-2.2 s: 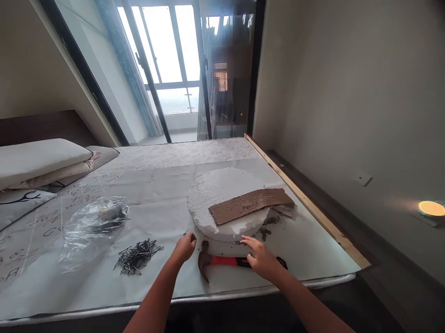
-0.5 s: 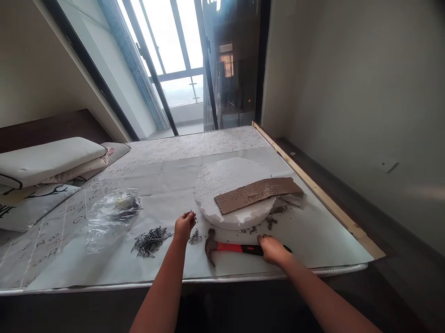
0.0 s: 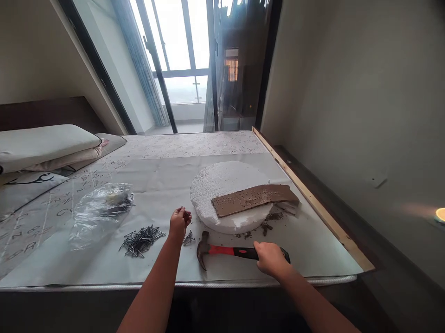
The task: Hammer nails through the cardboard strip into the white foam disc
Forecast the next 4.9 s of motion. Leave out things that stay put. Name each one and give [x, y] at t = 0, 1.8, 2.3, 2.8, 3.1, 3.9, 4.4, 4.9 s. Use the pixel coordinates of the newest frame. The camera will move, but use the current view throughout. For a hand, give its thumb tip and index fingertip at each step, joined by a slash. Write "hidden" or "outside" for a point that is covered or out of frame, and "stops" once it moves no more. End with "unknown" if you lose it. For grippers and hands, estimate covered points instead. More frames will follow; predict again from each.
red and black claw hammer: [235, 252] hidden [234, 226] [238, 223] [241, 220] [238, 224] [242, 219] [236, 229]
small metal nail: [184, 209] [216, 204] [216, 205] [216, 206] [215, 208] [215, 208] [215, 206] hidden
left hand: [186, 208]/[183, 210] [217, 205]/[220, 205] [215, 207]/[218, 211] [216, 207]/[220, 207] [216, 207]/[220, 207] [216, 208]/[220, 208] [216, 208]/[220, 208] [209, 207]/[212, 203]

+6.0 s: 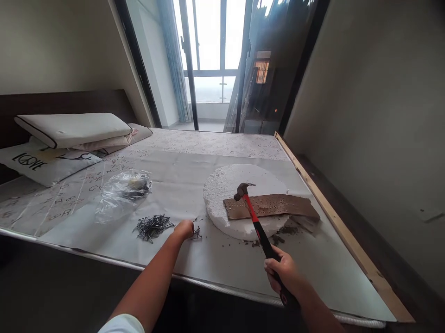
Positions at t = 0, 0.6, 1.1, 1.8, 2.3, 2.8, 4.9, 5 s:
small metal nail: hidden [217, 207] [231, 203] [232, 204] [231, 203] [232, 207] hidden hidden
left hand: [196, 232]/[193, 233] [217, 206]/[220, 208] [233, 201]/[235, 203] [232, 204]/[235, 205] [232, 204]/[234, 208] [231, 207]/[234, 209] unknown

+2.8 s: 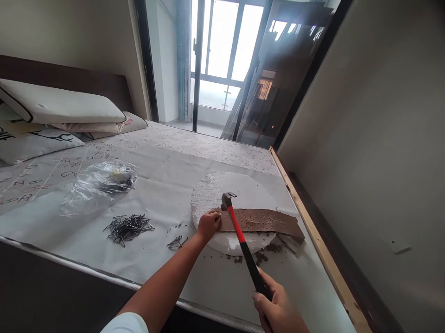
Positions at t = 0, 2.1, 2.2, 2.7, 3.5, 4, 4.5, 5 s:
red and black claw hammer: [243, 243] [249, 238] [251, 235] [251, 234] [251, 237] [246, 239] [249, 244] [252, 239]
small metal nail: hidden hidden [197, 224] [225, 211] [226, 213] stops
right hand: [250, 291]/[246, 266] [256, 284]/[247, 259] [257, 283]/[247, 258] [260, 283]/[250, 256] [262, 288]/[250, 258] [257, 294]/[246, 264] [258, 295]/[252, 268] [258, 296]/[252, 266]

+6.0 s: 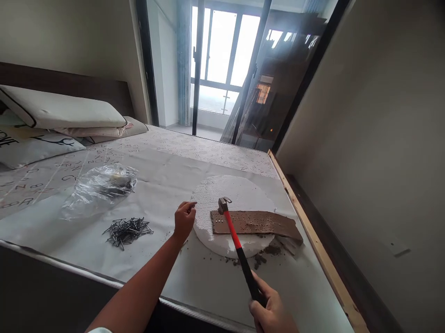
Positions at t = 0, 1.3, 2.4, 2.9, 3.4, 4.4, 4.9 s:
red and black claw hammer: [239, 249] [243, 243] [250, 240] [249, 243] [248, 245] [250, 247] [245, 250]
small metal nail: hidden [185, 236] [226, 216] [226, 216] [226, 218] [224, 218] hidden
left hand: [192, 208]/[197, 204] [180, 239]/[184, 241] [227, 216]/[229, 216] [226, 217]/[229, 217] [226, 218]/[229, 219] [221, 217]/[226, 217] [185, 207]/[190, 206]
right hand: [245, 302]/[241, 273] [249, 290]/[241, 263] [259, 288]/[247, 261] [261, 294]/[249, 263] [261, 296]/[252, 267] [261, 298]/[253, 269] [256, 300]/[246, 272]

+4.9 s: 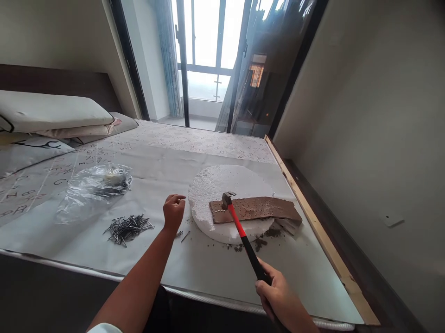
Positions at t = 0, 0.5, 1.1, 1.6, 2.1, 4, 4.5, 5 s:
red and black claw hammer: [244, 237] [243, 231] [250, 225] [255, 226] [253, 228] hidden hidden hidden
small metal nail: hidden hidden [202, 216] [227, 205] [226, 205] [224, 204] [224, 208] [220, 205]
right hand: [257, 283]/[247, 257] [251, 276]/[246, 250] [259, 269]/[251, 246] [264, 268]/[255, 244] [266, 273]/[253, 247] unknown

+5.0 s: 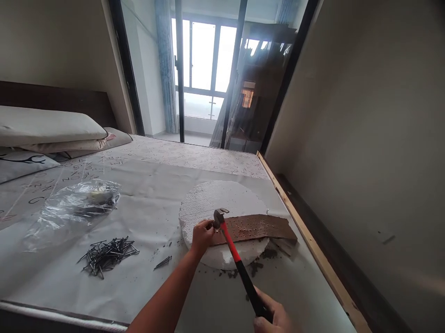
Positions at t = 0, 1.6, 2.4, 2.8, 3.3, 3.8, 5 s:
red and black claw hammer: hidden [243, 263] [250, 254] [251, 255] [253, 255] [246, 261] [245, 255]
left hand: [213, 227]/[217, 225] [170, 254]/[165, 258] [224, 226]/[226, 226] [225, 226]/[226, 227] [224, 228]/[226, 229] [223, 230]/[226, 231] unknown

